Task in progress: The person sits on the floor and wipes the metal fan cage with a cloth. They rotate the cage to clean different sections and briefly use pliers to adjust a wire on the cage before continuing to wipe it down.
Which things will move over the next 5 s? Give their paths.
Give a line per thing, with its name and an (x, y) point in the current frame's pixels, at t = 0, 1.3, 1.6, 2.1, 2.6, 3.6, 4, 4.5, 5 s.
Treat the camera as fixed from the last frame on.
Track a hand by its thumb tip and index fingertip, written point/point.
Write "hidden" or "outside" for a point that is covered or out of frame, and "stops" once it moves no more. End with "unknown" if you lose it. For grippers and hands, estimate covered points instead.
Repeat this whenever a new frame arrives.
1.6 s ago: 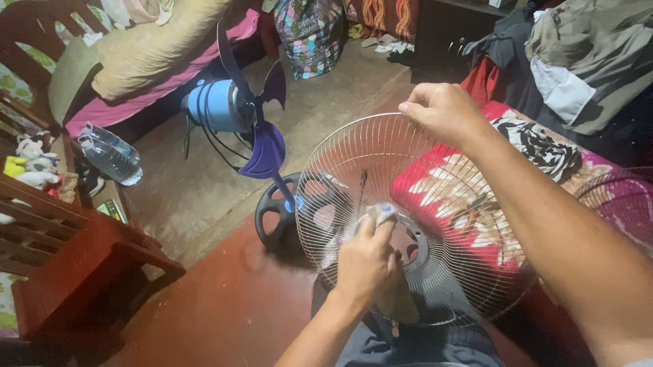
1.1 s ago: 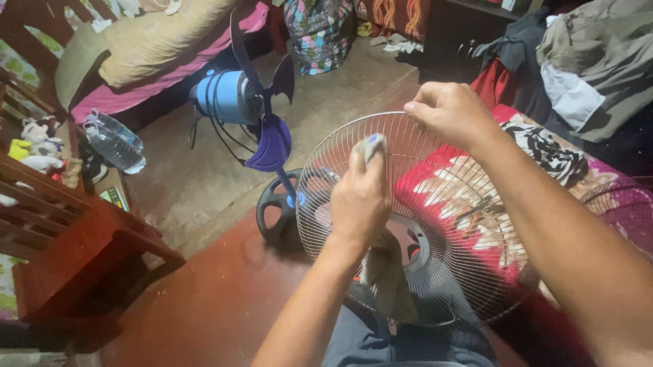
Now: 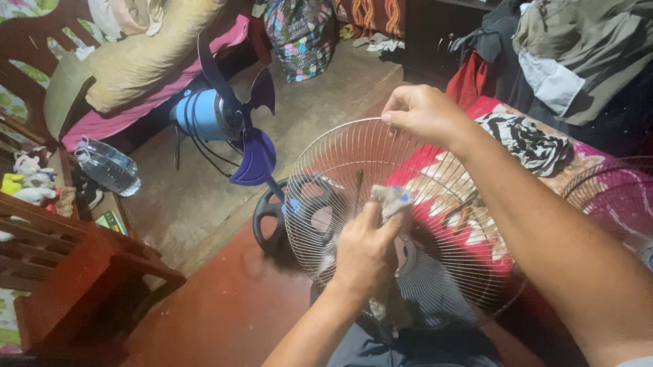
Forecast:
round wire fan cage with open centre ring: (403, 222) (407, 224) (397, 220) (390, 214) (381, 211) (384, 212) stops
grey-beige cleaning cloth: (392, 245) (349, 222) (346, 222) (332, 219) (343, 238) (367, 228) (375, 232) (372, 209) (362, 248)
left hand: (393, 235)/(405, 211) (328, 130)/(335, 109) (316, 133)/(324, 106) (289, 150)/(290, 122) (353, 156)/(357, 126) (386, 159)/(387, 134) (389, 231)/(385, 216) (387, 216)/(385, 191) (359, 219)/(352, 195)
right hand: (384, 116)/(389, 120) (435, 124)/(427, 134) (442, 125)/(443, 147) (390, 107)/(396, 126) (386, 109)/(396, 126) (395, 107)/(400, 119) stops

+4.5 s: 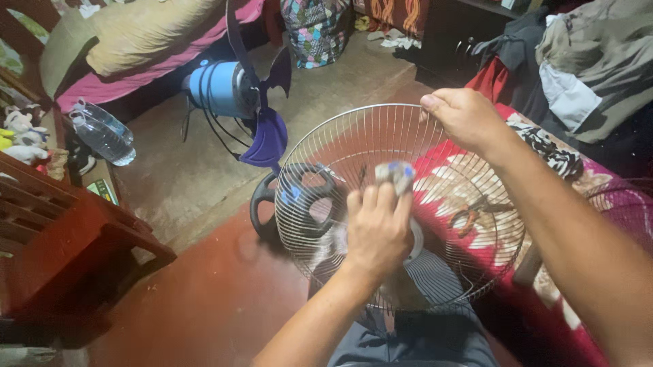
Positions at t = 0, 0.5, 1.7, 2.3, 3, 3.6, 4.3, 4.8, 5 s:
round wire fan cage with open centre ring: (400, 208) (400, 208) (431, 195) (556, 219) (582, 232) (487, 213) (423, 223) (421, 226) (419, 227)
grey-beige cleaning cloth: (395, 204) (380, 243) (410, 264) (434, 301) stops
orange-handled needle-nose pliers: (471, 212) (471, 212) (471, 212) (471, 212) (477, 212) (309, 213) (379, 237) (416, 234) (417, 231)
left hand: (404, 213)/(406, 187) (375, 213)/(370, 187) (381, 260)/(390, 241) (432, 230)/(433, 215) (474, 231)/(481, 214) (294, 216)/(312, 223) (374, 257)/(391, 254) (406, 245)/(423, 270) (406, 240)/(424, 267)
right hand: (426, 101)/(425, 118) (425, 102)/(425, 118) (522, 106)/(522, 133) outside outside (569, 102)/(561, 131) (460, 111)/(471, 137) (459, 115)/(470, 145) (458, 117)/(466, 146)

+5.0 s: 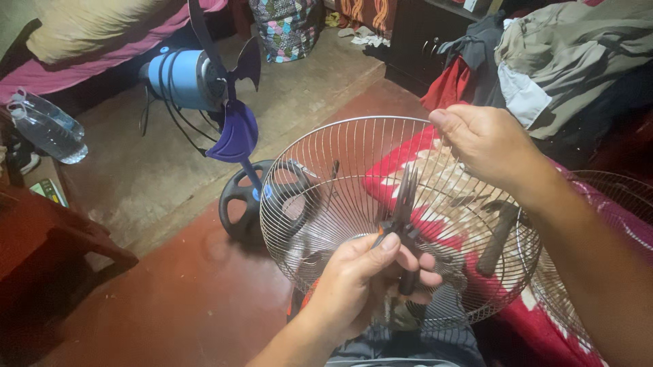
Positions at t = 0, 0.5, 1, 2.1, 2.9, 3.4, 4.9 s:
orange-handled needle-nose pliers: (400, 226) (401, 223) (400, 222) (407, 218) (404, 213) (405, 204) (402, 196)
left hand: (389, 236)/(407, 262) (395, 231)/(404, 256) (406, 238)/(405, 256) (403, 230)/(414, 251) (412, 230)/(410, 244) (407, 213)/(414, 230) (411, 213)/(405, 231)

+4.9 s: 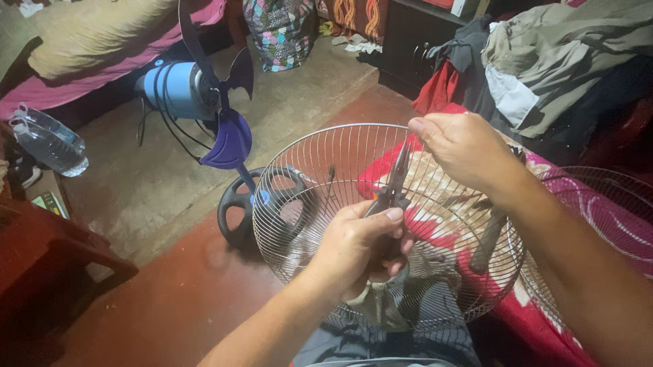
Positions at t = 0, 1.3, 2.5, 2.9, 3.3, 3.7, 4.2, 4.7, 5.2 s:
round wire fan cage with open centre ring: (389, 226) (475, 138) (504, 104) (468, 134) (383, 206) (354, 212) (369, 216) (375, 216) (369, 218)
grey-beige cleaning cloth: (393, 296) (393, 296) (436, 181) (334, 209) (298, 194) (311, 180) (343, 192) (366, 185) (358, 206)
orange-handled needle-nose pliers: (393, 196) (415, 197) stops
left hand: (396, 210)/(393, 227) (358, 295)/(363, 293) (340, 227)/(344, 222) (273, 220)/(276, 206) (295, 181)/(278, 125) (318, 139)/(316, 111) (350, 186)/(347, 156) (364, 160)/(372, 127) (388, 139)/(379, 107)
right hand: (414, 123)/(426, 144) (538, 88)/(534, 104) (545, 66)/(537, 84) (516, 43)/(512, 56) (359, 99)/(373, 111) (373, 104)/(379, 107) (395, 117)/(399, 126) stops

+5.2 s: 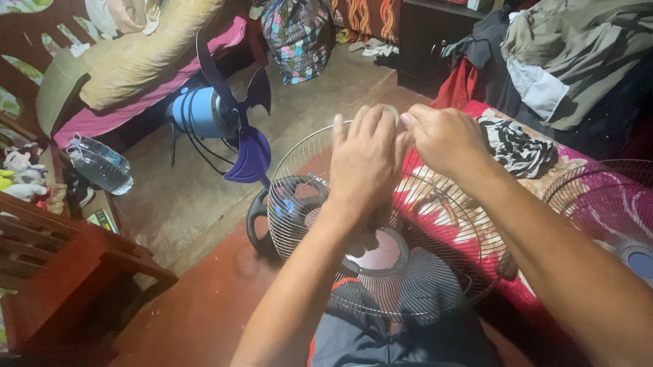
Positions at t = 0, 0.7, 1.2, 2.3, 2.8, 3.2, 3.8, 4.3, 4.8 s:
round wire fan cage with open centre ring: (391, 219) (391, 217) (391, 218) (369, 212) (374, 168) (377, 166) (410, 143) (409, 243) (414, 248)
grey-beige cleaning cloth: (375, 209) (374, 223) (382, 217) (286, 226) (327, 234) (409, 244) (314, 208) (345, 243) (358, 266)
left hand: (404, 141)/(392, 111) (376, 237)/(387, 208) (387, 229)/(393, 192) (267, 171)/(273, 145) (331, 221)/(328, 198) (408, 261)/(412, 245) (320, 229)/(303, 172) (346, 238)/(347, 206) (360, 274)/(359, 242)
right hand: (408, 117)/(414, 124) (409, 113)/(413, 122) (412, 114)/(417, 123) (397, 109)/(405, 132) (421, 74)/(429, 48) (461, 113)/(451, 86) (469, 32)/(443, 20) (415, 148)/(391, 129) (412, 143)/(414, 150)

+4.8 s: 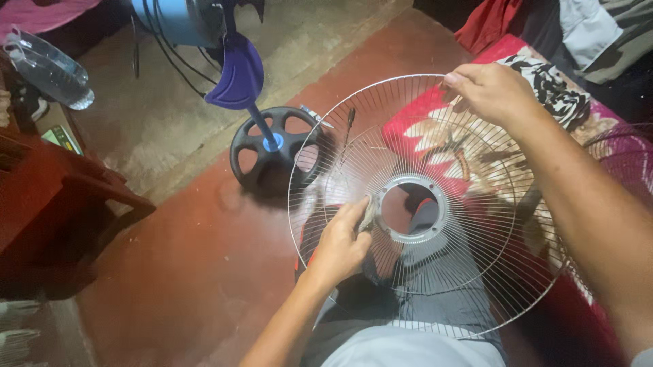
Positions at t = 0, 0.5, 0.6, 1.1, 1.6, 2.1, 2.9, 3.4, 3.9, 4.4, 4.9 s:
round wire fan cage with open centre ring: (426, 207) (427, 211) (426, 213) (418, 215) (419, 216) (421, 217) (426, 219) (424, 218) (418, 219) stops
grey-beige cleaning cloth: (363, 224) (360, 208) (362, 207) (377, 180) (363, 190) (350, 196) (353, 177) (344, 187) (356, 171) (356, 170) (344, 184)
left hand: (363, 233)/(365, 196) (366, 202)/(355, 170) (368, 197)/(357, 163) (406, 159)/(408, 130) (415, 177)/(426, 144) (363, 158)/(381, 132) (348, 143)/(365, 136) (339, 151)/(342, 148) (364, 163)/(371, 140) (375, 162)/(384, 146) (346, 169)/(360, 153)
right hand: (446, 79)/(445, 89) (450, 88)/(449, 93) (450, 90)/(447, 96) (436, 90)/(438, 96) stops

